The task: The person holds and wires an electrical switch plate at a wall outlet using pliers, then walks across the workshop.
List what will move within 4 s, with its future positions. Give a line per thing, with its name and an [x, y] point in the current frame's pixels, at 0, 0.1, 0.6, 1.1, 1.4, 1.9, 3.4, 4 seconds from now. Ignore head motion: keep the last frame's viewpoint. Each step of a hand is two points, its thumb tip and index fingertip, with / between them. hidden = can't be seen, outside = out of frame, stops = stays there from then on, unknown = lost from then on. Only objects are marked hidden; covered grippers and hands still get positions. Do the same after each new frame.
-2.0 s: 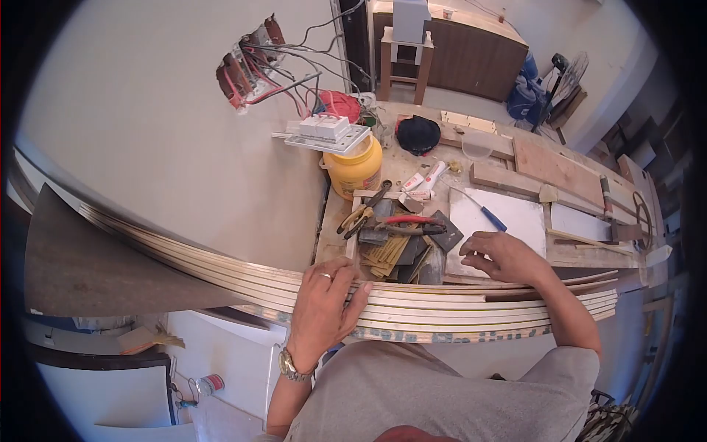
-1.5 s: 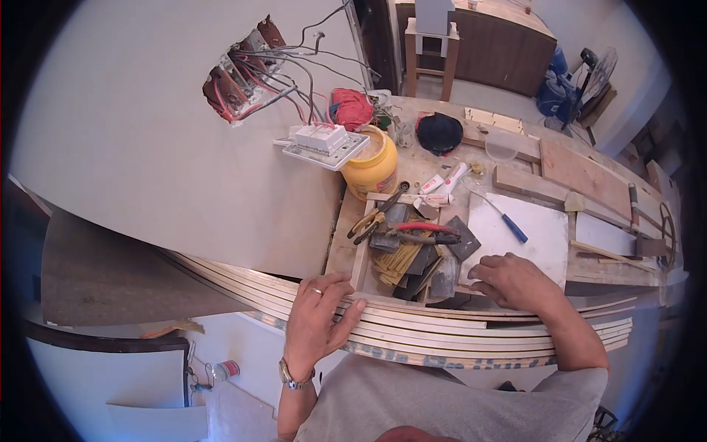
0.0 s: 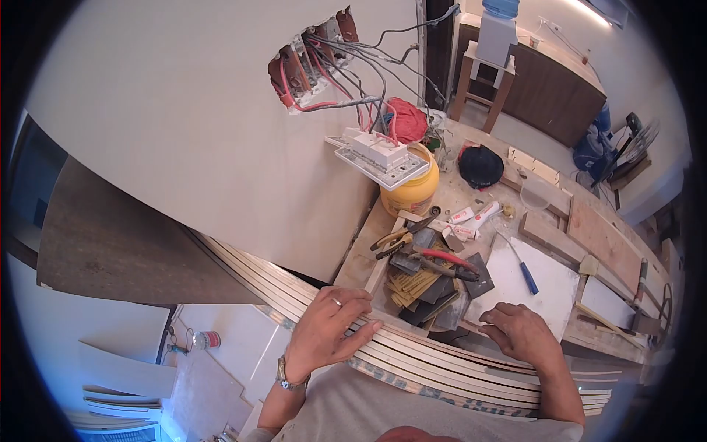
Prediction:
red-handled pliers: [446, 263] [446, 263] [446, 263] [446, 263] [456, 271] [456, 283] hidden hidden
left hand: [377, 326]/[368, 311] [378, 327]/[368, 311] [376, 326]/[366, 312] [378, 327]/[375, 320] [370, 323]/[369, 319] [367, 324]/[370, 324] outside outside
right hand: [485, 332]/[489, 324] [485, 332]/[489, 324] [487, 331]/[489, 322] [493, 326]/[499, 317] [492, 322]/[497, 315] [505, 294]/[509, 289] outside outside

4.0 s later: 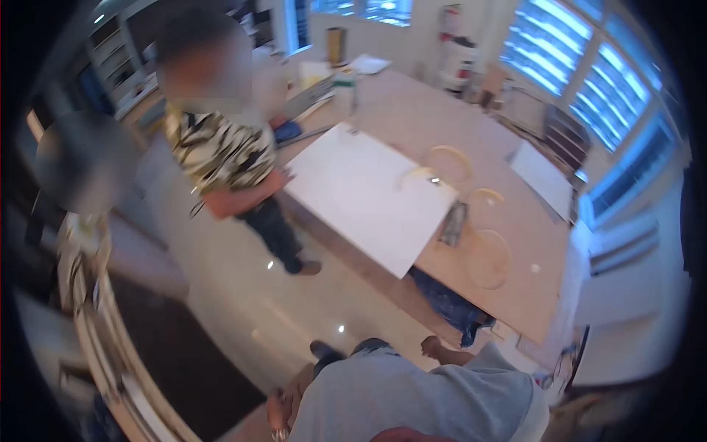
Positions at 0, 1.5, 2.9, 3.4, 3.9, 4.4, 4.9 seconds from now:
left hand: [291, 393]/[283, 391] [192, 297]/[191, 298] [150, 192]/[150, 196] [133, 157]/[133, 160] [132, 163]/[131, 167] [118, 139]/[118, 140] [100, 136]/[99, 136]
right hand: [424, 354]/[425, 351] [291, 292]/[294, 294] [194, 173]/[194, 175] [174, 153]/[174, 154] [177, 144]/[178, 144] [161, 110]/[163, 112] [144, 127]/[145, 127]

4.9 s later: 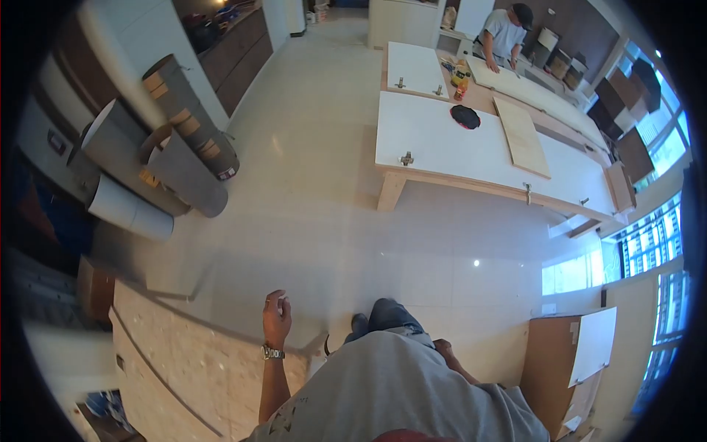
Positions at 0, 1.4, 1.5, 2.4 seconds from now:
left hand: [285, 302]/[283, 293] [253, 90]/[252, 93] [257, 78]/[257, 81] [287, 51]/[287, 53]
right hand: [428, 344]/[428, 344] [337, 88]/[338, 90] [340, 85]/[340, 88] [349, 35]/[350, 37]

